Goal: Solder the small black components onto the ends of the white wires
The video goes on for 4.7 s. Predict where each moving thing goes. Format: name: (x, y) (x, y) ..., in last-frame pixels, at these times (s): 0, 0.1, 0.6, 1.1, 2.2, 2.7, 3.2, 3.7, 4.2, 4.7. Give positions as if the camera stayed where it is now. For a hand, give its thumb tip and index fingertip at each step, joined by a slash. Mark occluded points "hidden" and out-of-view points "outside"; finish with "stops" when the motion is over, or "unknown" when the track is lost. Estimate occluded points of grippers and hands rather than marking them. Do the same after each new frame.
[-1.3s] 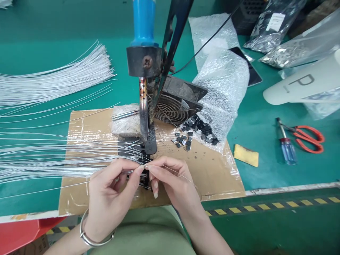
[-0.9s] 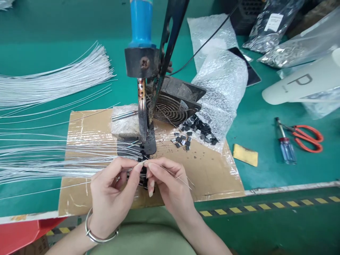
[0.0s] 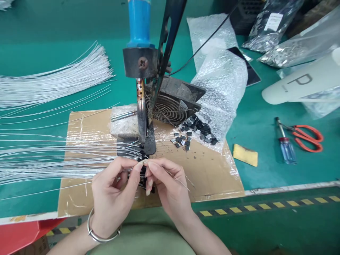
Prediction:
thin silver solder wire: (175, 176) (174, 178) (218, 178) (220, 175) (180, 177) (177, 174) (173, 176) (176, 173) stops
small bunch of white wires: (129, 171) (129, 171) (128, 169) (128, 170) (129, 170) (128, 163) (126, 153) (126, 150) stops
small black component: hidden hidden hidden (190, 150) (146, 164) (145, 159) (145, 148) (145, 146) stops
left hand: (138, 167)/(140, 170) (139, 166)/(140, 170) (137, 165)/(140, 166) (137, 167)/(139, 168) (143, 166)/(145, 172) (141, 160)/(142, 164) (139, 151)/(139, 154) (137, 148)/(138, 152) (137, 146)/(139, 149) (137, 146)/(138, 148)
right hand: (150, 165)/(147, 166) (150, 164)/(146, 166) (186, 145)/(192, 146) (192, 147)/(190, 148) (149, 162)/(146, 162) (170, 160)/(163, 146) (156, 160)/(161, 168) (155, 157)/(162, 164) stops

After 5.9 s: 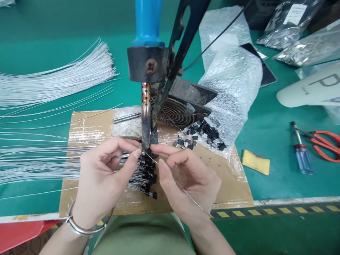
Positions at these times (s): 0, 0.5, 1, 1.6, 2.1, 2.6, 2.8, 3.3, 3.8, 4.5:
thin silver solder wire: (180, 186) (179, 186) (178, 186) (176, 186) (172, 190) (172, 190) (172, 190) (172, 189) (172, 186) (228, 174)
small bunch of white wires: (69, 106) (69, 106) (69, 106) (69, 106) (69, 106) (69, 106) (69, 106) (69, 106) (69, 106) (40, 114)
left hand: (141, 152)/(140, 156) (140, 154)/(140, 158) (140, 155)/(140, 159) (139, 155)/(140, 159) (140, 154)/(141, 158) (140, 154)/(141, 159) (140, 155)/(141, 159) (141, 156)/(142, 161) (140, 154)/(140, 159) (90, 99)/(85, 99)
right hand: (159, 164)/(165, 174) (157, 164)/(163, 175) (157, 163)/(163, 173) (156, 165)/(160, 175) (156, 166)/(157, 175) (155, 165)/(155, 173) (155, 165)/(155, 173) (155, 165)/(154, 172) (155, 165)/(156, 174) (210, 149)/(213, 159)

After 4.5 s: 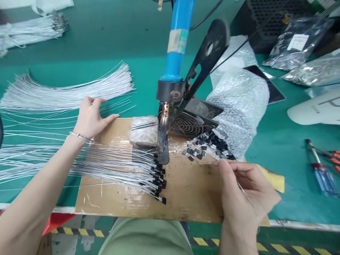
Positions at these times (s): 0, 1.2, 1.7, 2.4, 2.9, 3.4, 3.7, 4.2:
thin silver solder wire: (238, 184) (230, 201) (191, 206) (193, 201) (193, 196) (193, 194) (193, 191) (193, 188)
small bunch of white wires: (74, 117) (114, 178) (143, 185) (149, 183) (148, 178) stops
left hand: (112, 107)/(107, 107) (118, 180)/(112, 185) (139, 177)/(135, 188) (156, 180)/(153, 192) (154, 175)/(151, 182) (156, 176)/(153, 183) stops
right hand: (219, 158)/(223, 168) (203, 172)/(198, 182) (155, 185)/(158, 194) (165, 179)/(166, 189) (165, 175)/(156, 177) (161, 179)/(158, 179) (162, 179)/(158, 181) (164, 177)/(161, 181)

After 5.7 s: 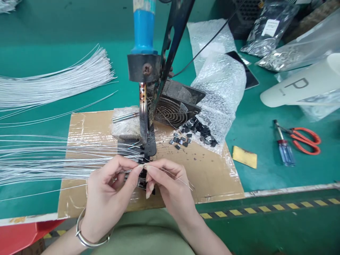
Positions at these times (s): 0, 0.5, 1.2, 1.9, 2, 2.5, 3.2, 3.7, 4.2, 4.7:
thin silver solder wire: (177, 178) (177, 177) (207, 182) (212, 176) (207, 177) (186, 181) (182, 181) (181, 181) (175, 176) (176, 176)
small bunch of white wires: (129, 171) (129, 171) (129, 169) (130, 169) (130, 169) (129, 169) (131, 169) (129, 159) (127, 152) (125, 151)
small black component: hidden hidden (179, 145) (180, 156) (174, 158) (147, 164) (149, 164) (145, 156) (146, 147) (145, 146)
left hand: (138, 169)/(137, 174) (138, 168)/(137, 171) (139, 165)/(138, 166) (140, 166)/(140, 169) (140, 166)/(140, 169) (141, 168)/(143, 171) (145, 168)/(147, 173) (141, 157)/(141, 162) (139, 150)/(141, 154) (140, 148)/(138, 153)
right hand: (148, 168)/(146, 171) (150, 167)/(146, 171) (177, 148)/(178, 146) (178, 152)/(179, 154) (174, 154)/(175, 152) (151, 163)/(150, 163) (156, 161)/(148, 161) (170, 163)/(172, 177) (156, 160)/(161, 169) (155, 158)/(161, 166)

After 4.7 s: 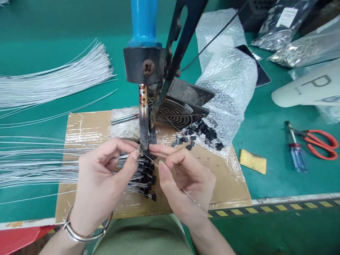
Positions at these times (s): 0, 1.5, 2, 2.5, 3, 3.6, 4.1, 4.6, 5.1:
thin silver solder wire: (180, 186) (179, 189) (179, 188) (178, 189) (177, 189) (176, 191) (173, 193) stops
right hand: (156, 165)/(163, 175) (155, 165)/(163, 176) (154, 164)/(161, 175) (154, 166)/(159, 176) (153, 165)/(159, 175) (154, 164)/(155, 175) (153, 166)/(154, 174) stops

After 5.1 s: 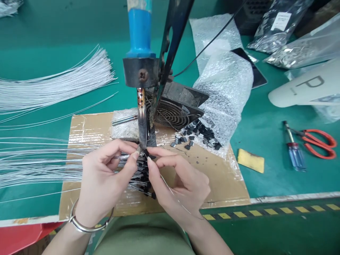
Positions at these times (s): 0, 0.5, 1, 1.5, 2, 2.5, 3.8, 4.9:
thin silver solder wire: (169, 188) (169, 188) (170, 188) (170, 189) (170, 188) (187, 180) (233, 179) (192, 194)
small bunch of white wires: (70, 114) (70, 114) (70, 114) (70, 114) (70, 114) (70, 114) (45, 119) (104, 182)
left hand: (138, 154)/(139, 159) (139, 155)/(141, 160) (138, 155)/(139, 160) (137, 156)/(139, 160) (138, 155)/(139, 159) (135, 161)/(139, 159) (97, 105)/(99, 107) (128, 173)/(124, 185)
right hand: (151, 164)/(150, 170) (150, 163)/(150, 169) (152, 162)/(151, 167) (151, 162)/(150, 168) (150, 163)/(150, 168) (167, 157)/(169, 162) (214, 147)/(202, 154) (170, 172)/(161, 186)

